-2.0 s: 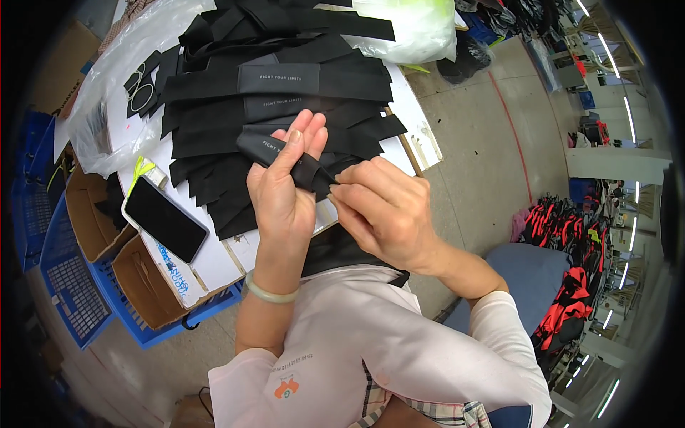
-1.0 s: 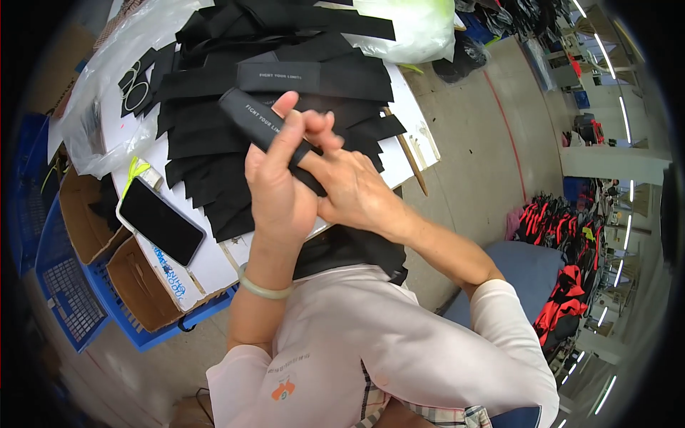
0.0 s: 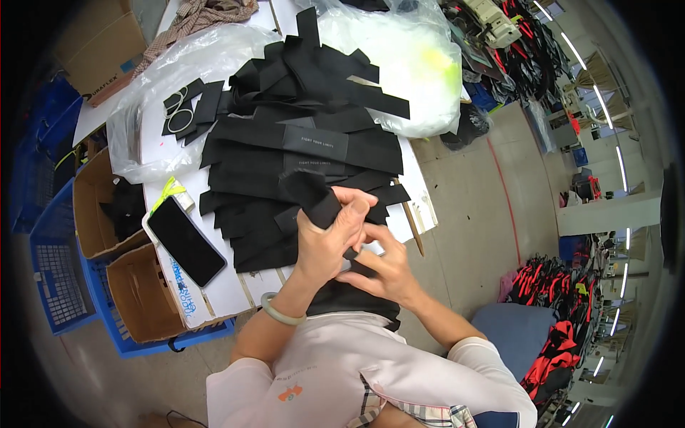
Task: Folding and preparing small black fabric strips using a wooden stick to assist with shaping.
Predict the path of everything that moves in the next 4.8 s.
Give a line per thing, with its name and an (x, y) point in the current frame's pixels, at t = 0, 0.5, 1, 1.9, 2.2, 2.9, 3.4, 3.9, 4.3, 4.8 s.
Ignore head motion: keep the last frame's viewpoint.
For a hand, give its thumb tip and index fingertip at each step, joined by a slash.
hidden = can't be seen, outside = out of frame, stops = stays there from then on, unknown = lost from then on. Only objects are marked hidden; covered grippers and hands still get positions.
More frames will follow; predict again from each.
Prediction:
black fabric sleeve with printed text: (321, 208) (375, 269) (381, 271) (387, 257) (389, 248) (390, 196) (373, 200) (294, 132) (299, 134) (306, 137)
long black webbing strap: (349, 253) (393, 279) (400, 283) (389, 248) (389, 238) (386, 208) (370, 196) (296, 132) (306, 138) (306, 138)
black fabric sleeve with printed text: (210, 102) (210, 102) (210, 102) (210, 102) (210, 102) (210, 102) (210, 102) (210, 102) (210, 102) (204, 83)
left hand: (363, 203)/(371, 204) (396, 271)/(394, 257) (403, 252)/(382, 255) (413, 255)/(424, 265) (409, 240)/(424, 251) (397, 226)/(403, 233) (388, 213)/(393, 218) (362, 231)/(361, 237) (354, 230)/(357, 232) (363, 237)/(362, 238)
right hand: (352, 268)/(355, 250) (414, 283)/(409, 266) (405, 273)/(402, 263) (417, 204)/(412, 206) (404, 167)/(412, 184) (393, 140)/(395, 155) (361, 178)/(378, 187) (289, 154)/(280, 136) (250, 120)/(244, 105) (212, 82)/(213, 81)

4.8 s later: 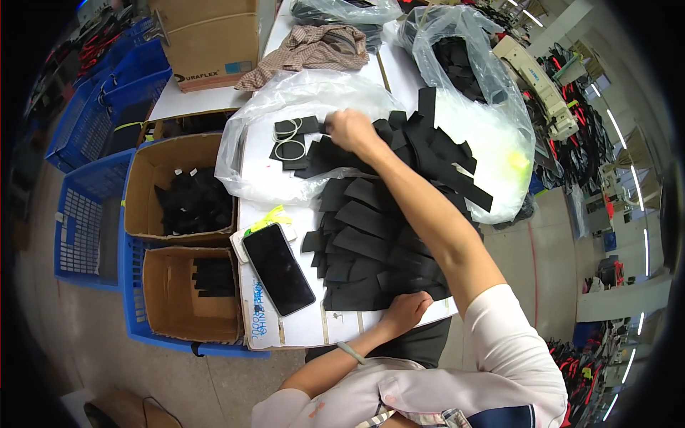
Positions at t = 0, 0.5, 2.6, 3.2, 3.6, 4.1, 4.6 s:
black fabric sleeve with printed text: (325, 127) (440, 283) (478, 269) (459, 290) (468, 282) (464, 290) (458, 267)
left hand: (431, 302)/(428, 302) (428, 278)/(428, 276) (465, 290)/(471, 282) (452, 287)/(451, 289) (463, 284)/(466, 281) (454, 294)/(457, 292) (453, 273)/(455, 277)
right hand: (334, 129)/(333, 128) (461, 284)/(451, 280) (478, 288)/(487, 280) (461, 278)/(460, 291) (462, 287)/(467, 276) (472, 293)/(492, 269) (468, 278)/(475, 260)

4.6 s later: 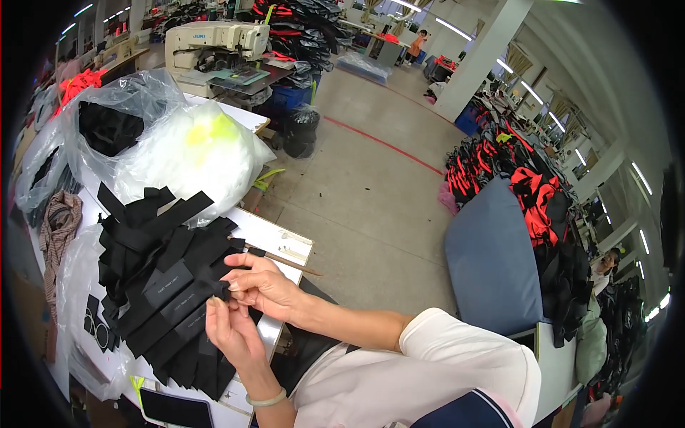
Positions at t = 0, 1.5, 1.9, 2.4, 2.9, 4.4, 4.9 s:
black fabric sleeve with printed text: (217, 289) (205, 297) (221, 298) (226, 310) (231, 314) (224, 304) (223, 320)
left hand: (220, 297)/(226, 297) (218, 301)/(225, 311) (203, 302)/(218, 311) (213, 307)/(216, 305) (223, 313)/(225, 313) (219, 324)/(217, 305) (199, 327)/(201, 306)
right hand: (236, 283)/(231, 259) (232, 299)/(217, 274) (227, 291)/(220, 275) (221, 299)/(214, 293) (231, 310)/(222, 304) (237, 298)/(230, 290) (236, 314)/(242, 332)

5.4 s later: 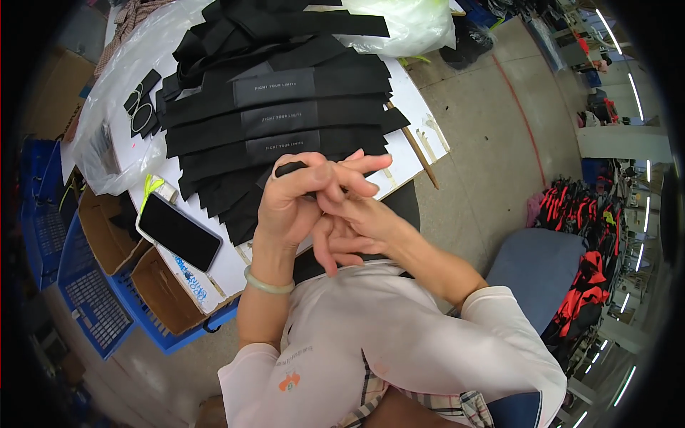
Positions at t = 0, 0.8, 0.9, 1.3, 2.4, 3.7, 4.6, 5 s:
black fabric sleeve with printed text: (293, 170) (302, 166) (306, 167) (313, 167) (307, 172) (278, 166) (313, 151) (329, 141)
wooden stick: (415, 148) (415, 148) (415, 148) (415, 148) (415, 148) (415, 148) (415, 148) (428, 139)
left hand: (318, 167)/(328, 202) (284, 133)/(320, 156) (279, 133)/(316, 152) (284, 132)/(322, 155) (313, 146)/(312, 173) (256, 121)/(276, 156) (296, 95)/(301, 124) (308, 89)/(320, 111)
right hand: (315, 199)/(306, 225) (320, 170)/(315, 173) (320, 174)/(321, 175) (318, 176)/(324, 177) (318, 195)/(309, 188) (326, 210)/(293, 184) (378, 179)/(378, 154) (457, 191)/(457, 188)

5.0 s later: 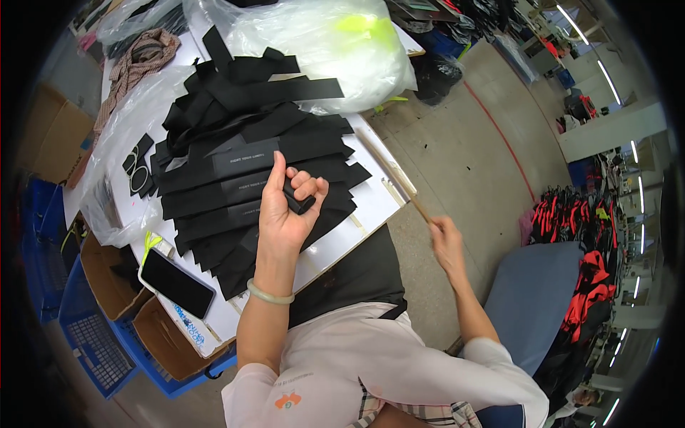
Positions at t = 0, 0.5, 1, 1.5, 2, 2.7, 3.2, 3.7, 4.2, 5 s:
black fabric sleeve with printed text: (299, 199) (283, 189) (235, 178) (268, 194) (223, 193) (332, 234) (326, 228) (276, 243) (236, 226) (209, 227)
wooden stick: (398, 182) (370, 229) (344, 226) (290, 187) (323, 211) (370, 169) (378, 192) stops
long black webbing strap: hidden hidden hidden hidden hidden hidden hidden hidden (213, 123) (159, 85)
left hand: (277, 154)/(288, 173) (254, 147)/(273, 169) (249, 151)/(265, 190) (295, 183)/(301, 219) (255, 190)/(275, 191) (351, 255)/(378, 261) (342, 244)/(353, 252) (278, 229)/(300, 217) (238, 213)/(253, 193) (215, 211)/(225, 188)
right hand: (431, 227)/(432, 224) (440, 272)/(435, 258) (410, 260)/(402, 247) (372, 250)/(362, 238) (414, 260)/(406, 251) (366, 185)/(363, 177) (310, 200)/(315, 201) (209, 128)/(211, 121) (230, 126)/(227, 125) (175, 95)/(189, 83)

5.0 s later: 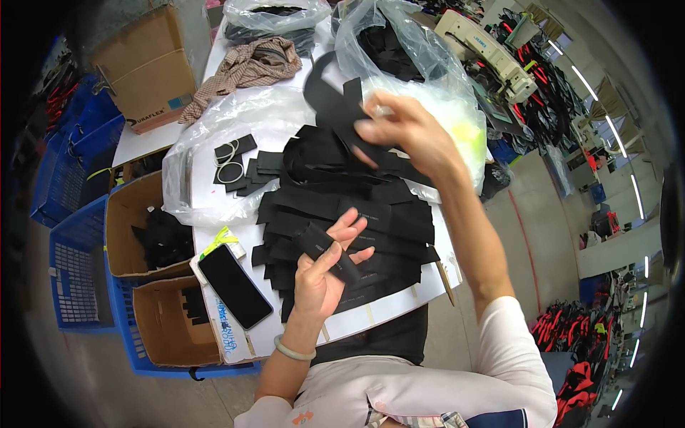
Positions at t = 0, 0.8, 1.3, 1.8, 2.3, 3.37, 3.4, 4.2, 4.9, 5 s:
black fabric sleeve with printed text: (327, 255) (400, 303) (402, 305) (380, 301) (371, 287) (361, 279) (360, 280) (359, 268) (368, 263) (364, 254)
long black webbing strap: (345, 116) (427, 299) (418, 328) (415, 302) (423, 315) (416, 316) (416, 315) (413, 303) (385, 294) (382, 287)
left hand: (341, 244)/(356, 230) (417, 311)/(424, 299) (414, 313)/(421, 312) (394, 291)/(401, 285) (391, 291)/(390, 290) (381, 270)/(378, 264) (381, 270)/(377, 263) (386, 268)/(375, 248) (396, 255)/(397, 255) (385, 242)/(389, 247)
right hand: (359, 136)/(369, 132) (432, 308)/(437, 300) (421, 328)/(425, 324) (419, 298)/(418, 294) (397, 317)/(404, 304) (397, 312)/(404, 311) (398, 313)/(405, 312) (385, 306)/(389, 299) (386, 301)/(385, 291) (379, 302)/(379, 287)

